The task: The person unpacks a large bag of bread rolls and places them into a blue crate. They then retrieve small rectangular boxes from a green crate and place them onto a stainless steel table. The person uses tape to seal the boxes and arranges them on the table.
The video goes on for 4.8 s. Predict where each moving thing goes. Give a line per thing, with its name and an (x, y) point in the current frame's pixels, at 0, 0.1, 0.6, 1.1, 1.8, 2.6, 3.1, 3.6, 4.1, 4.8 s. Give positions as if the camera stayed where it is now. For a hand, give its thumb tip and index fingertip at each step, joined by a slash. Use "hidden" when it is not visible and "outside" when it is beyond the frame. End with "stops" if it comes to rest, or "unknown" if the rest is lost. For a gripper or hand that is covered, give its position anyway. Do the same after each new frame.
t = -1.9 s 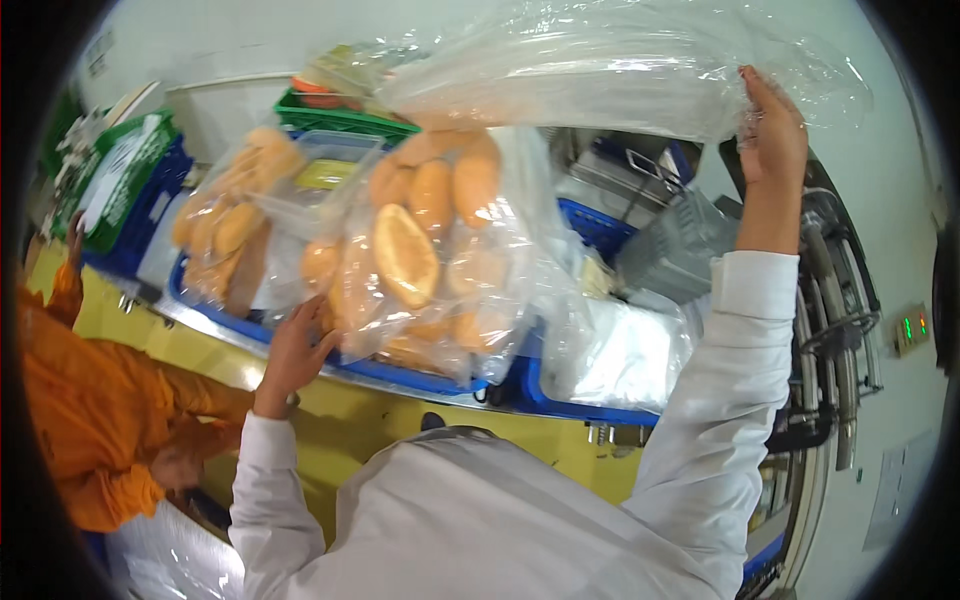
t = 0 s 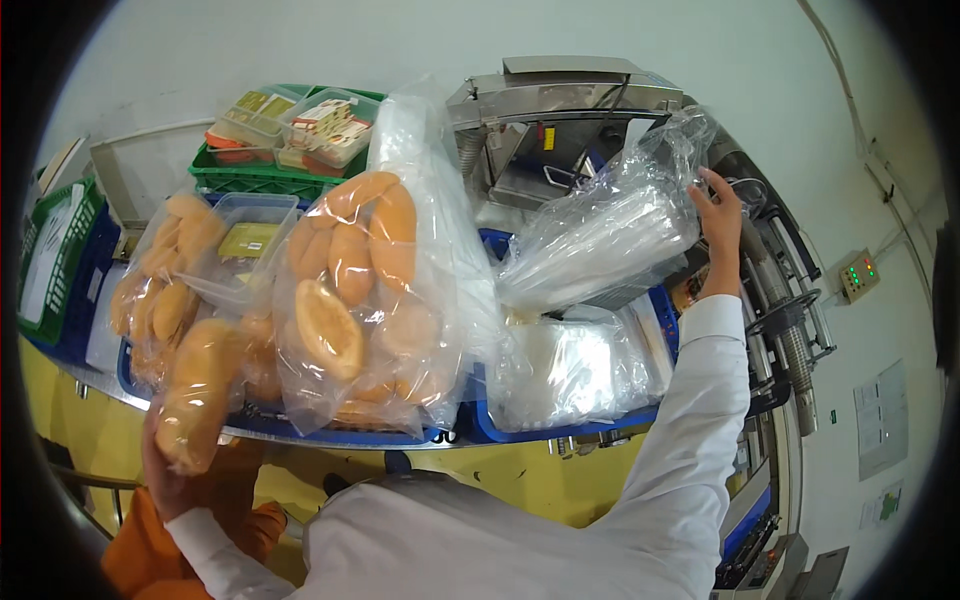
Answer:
shiny pack of clear plastic bags: (607, 225) (608, 225) (598, 209) (556, 198) stops
white bundle of plastic bags: (432, 202) (432, 202) (432, 202) (432, 202) (432, 202) (432, 202) (432, 202) (432, 202) (426, 195) (474, 162)
wrapped bread loaf with green label: (198, 393) (178, 397) (203, 388) (214, 368) (201, 353) stops
large bag of long bread rolls: (354, 285) (354, 285) (354, 285) (350, 289) (375, 257) (372, 255) (341, 290) (330, 314) stops
bag of round buns: (408, 352) (408, 352) (408, 352) (363, 350) (315, 345) (282, 330) (347, 343) (422, 354) stops
left hand: (156, 417)/(170, 393) (144, 431)/(156, 407) (177, 412)/(178, 397) (194, 387)/(177, 377) (285, 369)/(286, 362) (253, 329)/(251, 322) (310, 350)/(284, 316) (257, 381)/(241, 364) (259, 403)/(242, 388) (492, 230)/(466, 241)
right hand: (685, 188)/(701, 169) (686, 199)/(707, 179) (668, 173)/(680, 148) (350, 397)/(322, 371) (402, 306)/(399, 289) (406, 295)/(406, 284) (395, 400)/(367, 351) (464, 335)/(488, 273) (464, 277)/(474, 260) (520, 105)/(540, 99)

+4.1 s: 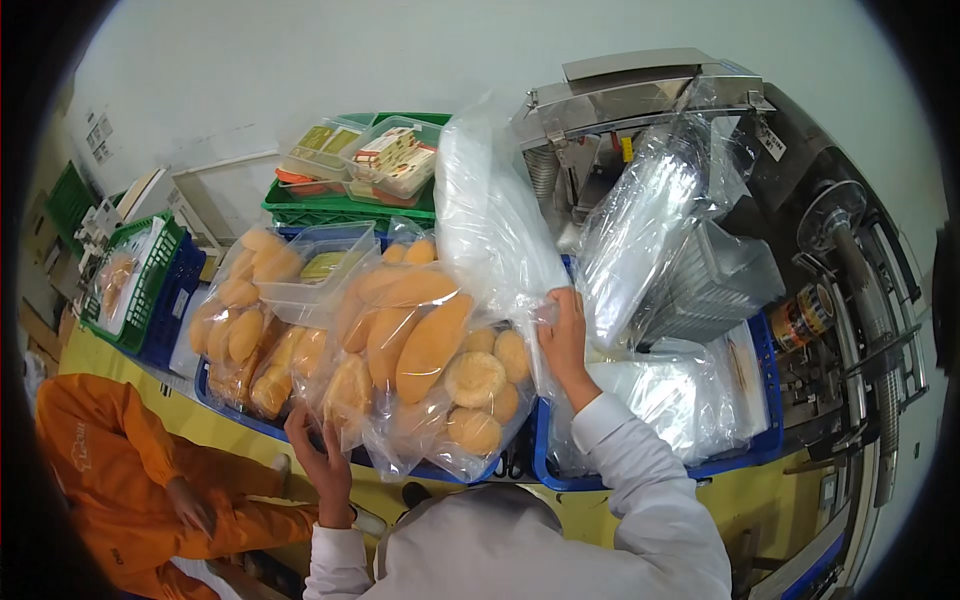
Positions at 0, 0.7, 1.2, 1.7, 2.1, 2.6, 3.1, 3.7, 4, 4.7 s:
white bundle of plastic bags: (495, 225) (538, 189) (749, 253) (618, 418) (626, 403) stops
wrapped bread loaf with green label: (276, 375) (276, 375) (276, 375) (276, 375) (276, 375) (276, 375) (276, 375) (280, 376) (273, 317) (375, 131)
left hand: (323, 424)/(307, 409) (557, 267)/(533, 277) (720, 0)/(743, 60) (611, 425)/(622, 431) (568, 457)/(572, 448) (354, 443)/(314, 414) (348, 447)/(321, 409) (273, 431)/(263, 415) (258, 422)/(250, 408) (243, 434)/(246, 426)
right hand: (541, 310)/(551, 293) (577, 120)/(598, 111) outside (626, 391)/(620, 357) (591, 384)/(590, 374) (577, 356)/(564, 302) (251, 330)/(219, 299) (308, 392)/(268, 376) (283, 304)/(284, 269) (411, 177)/(456, 94)

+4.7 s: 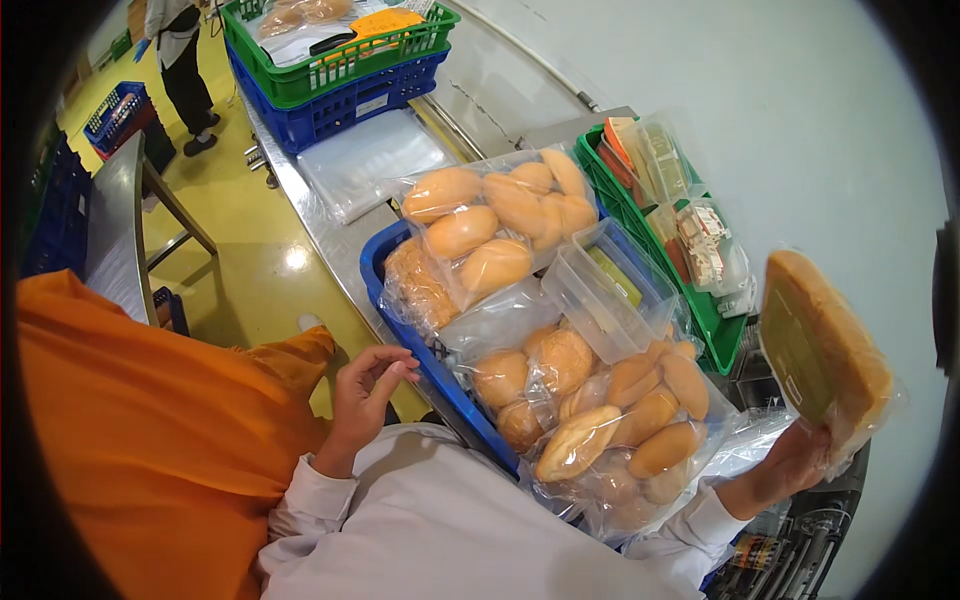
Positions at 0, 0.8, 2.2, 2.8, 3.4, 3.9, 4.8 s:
wrapped bread loaf with green label: (822, 352) (678, 397) (530, 367) (501, 356) (501, 356) (501, 356) hidden
empty frosted plastic bag: (498, 322) (516, 309) (321, 337) (543, 346) (578, 314) (571, 349) (558, 444)
left hand: (402, 366)/(409, 356) (466, 345)/(467, 336) (217, 357)/(202, 337) (562, 435)/(585, 402) (552, 400)/(563, 368) (545, 350)/(537, 327) (366, 462)/(362, 460)
right hand: (816, 416)/(851, 400) (646, 493)/(659, 438) (583, 419)/(578, 380) (599, 443)/(596, 388) (553, 417)/(558, 385) (606, 482)/(602, 426) (659, 448)/(659, 452)

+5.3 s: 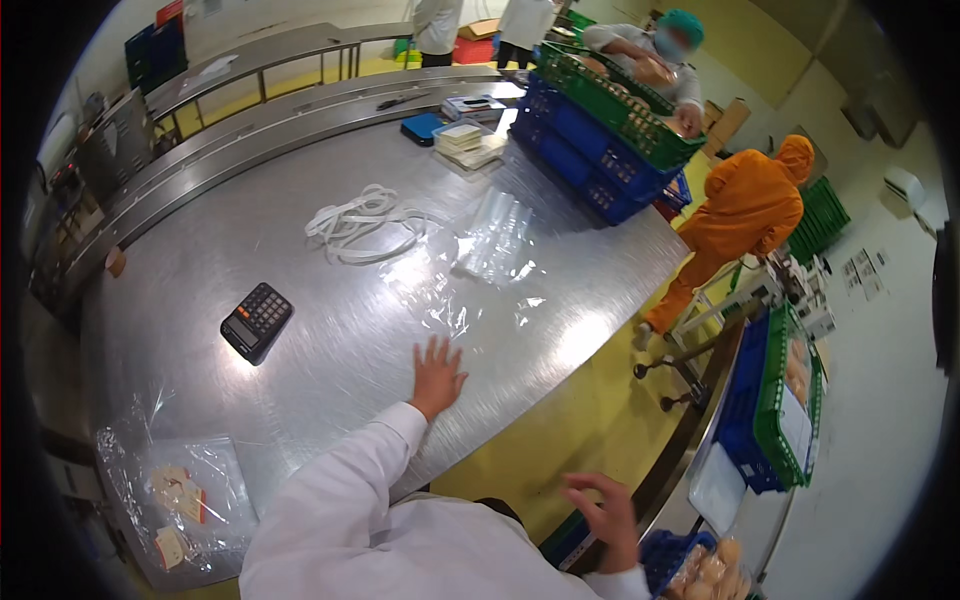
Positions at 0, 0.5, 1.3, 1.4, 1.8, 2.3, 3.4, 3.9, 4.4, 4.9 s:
flat transparent plastic bag: (458, 315) (512, 363) (555, 308) (557, 293) (438, 359) (499, 211) (194, 452) (276, 335) (377, 305) (353, 385)
cream and orange label card: (180, 495) (180, 495) (180, 495) (180, 495) (180, 495) (180, 495) (196, 488) (274, 426) (333, 359) (371, 436)
clear bag of label cards: (170, 546) (170, 546) (170, 546) (170, 546) (170, 546) (170, 546) (209, 547) (213, 466) (221, 473) (221, 473)
left hand: (460, 377)/(462, 364) (490, 400)/(485, 380) (583, 360)/(552, 315) (545, 325)/(527, 303) (390, 367)/(370, 368) (226, 502)/(203, 509) (201, 594)/(199, 578) (169, 496)/(150, 503) (368, 429)/(302, 376) (348, 431)/(345, 421)
right hand: (569, 494)/(570, 479) (533, 418)/(531, 419) (606, 315)/(568, 300) (600, 313)/(551, 289) (498, 351)/(498, 339) (549, 212)/(557, 204) (205, 408)/(207, 408) (301, 268)/(295, 264) (453, 290)/(434, 262) (356, 332)/(351, 305)

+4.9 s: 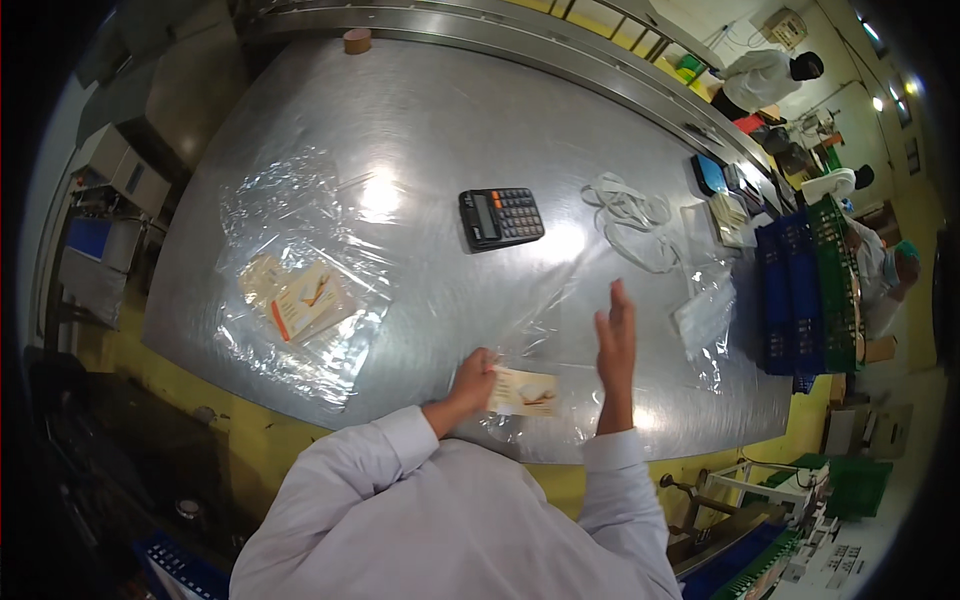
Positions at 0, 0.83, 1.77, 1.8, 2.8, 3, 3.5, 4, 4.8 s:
flat transparent plastic bag: (547, 345) (581, 349) (581, 349) (581, 349) (581, 349) (581, 349) (581, 349) (581, 349) (602, 367)
cream and orange label card: (522, 393) (581, 404) stops
roll of brown tape: (357, 40) (357, 40) (357, 40) (357, 40) (393, 289) (446, 345) (489, 382) (503, 376) (484, 409)
left hand: (498, 370)/(500, 359) (486, 388)/(482, 381) (352, 89)/(352, 78) (357, 77)/(359, 67) (376, 274)/(388, 261) (426, 329)/(441, 313) (483, 381)/(492, 379) (488, 387)/(497, 391) (492, 396)/(499, 387)
right hand: (603, 317)/(614, 291) (616, 374)/(629, 358) (436, 277)/(470, 261) (456, 277)/(492, 265) (402, 317)/(410, 302) (456, 380)/(455, 372) (532, 412)/(530, 404) (516, 414)/(521, 401) (550, 412)/(574, 393)

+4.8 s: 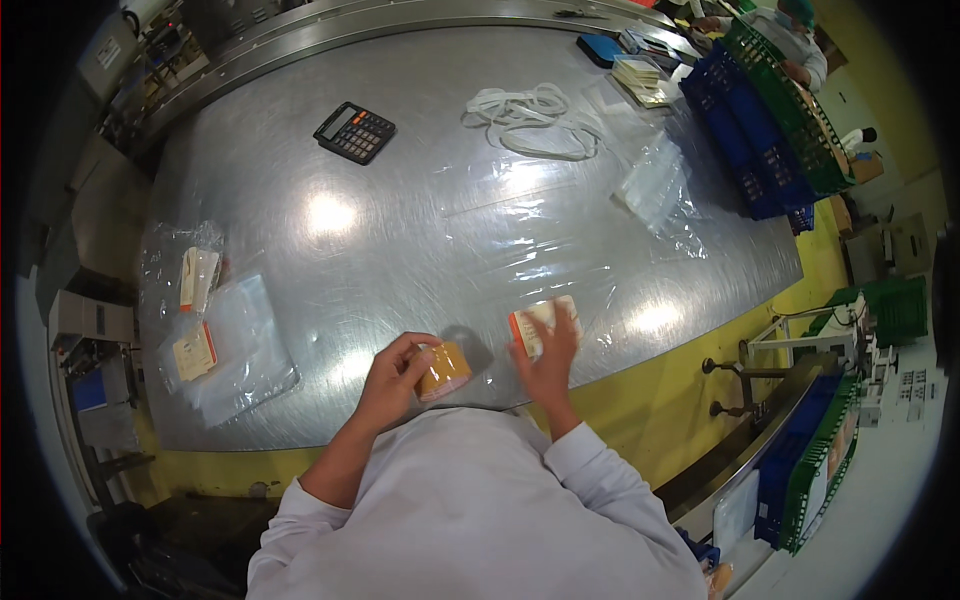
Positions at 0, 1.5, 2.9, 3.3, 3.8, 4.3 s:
flat transparent plastic bag: (533, 277) (484, 288) stops
cream and orange label card: (543, 325) (480, 332) stops
roll of brown tape: (442, 369) (388, 288) (485, 358) (493, 360) (491, 354) (487, 354)
left hand: (429, 354)/(435, 342) (417, 279)/(399, 225) (462, 377)/(458, 366) (458, 376)/(460, 367) (458, 372)/(460, 362) (451, 370)/(453, 363)
right hand: (515, 346)/(530, 316) (538, 375)/(559, 344) (471, 395)/(477, 377) (473, 396)/(478, 384) (471, 389)/(474, 378) (467, 389)/(465, 379)

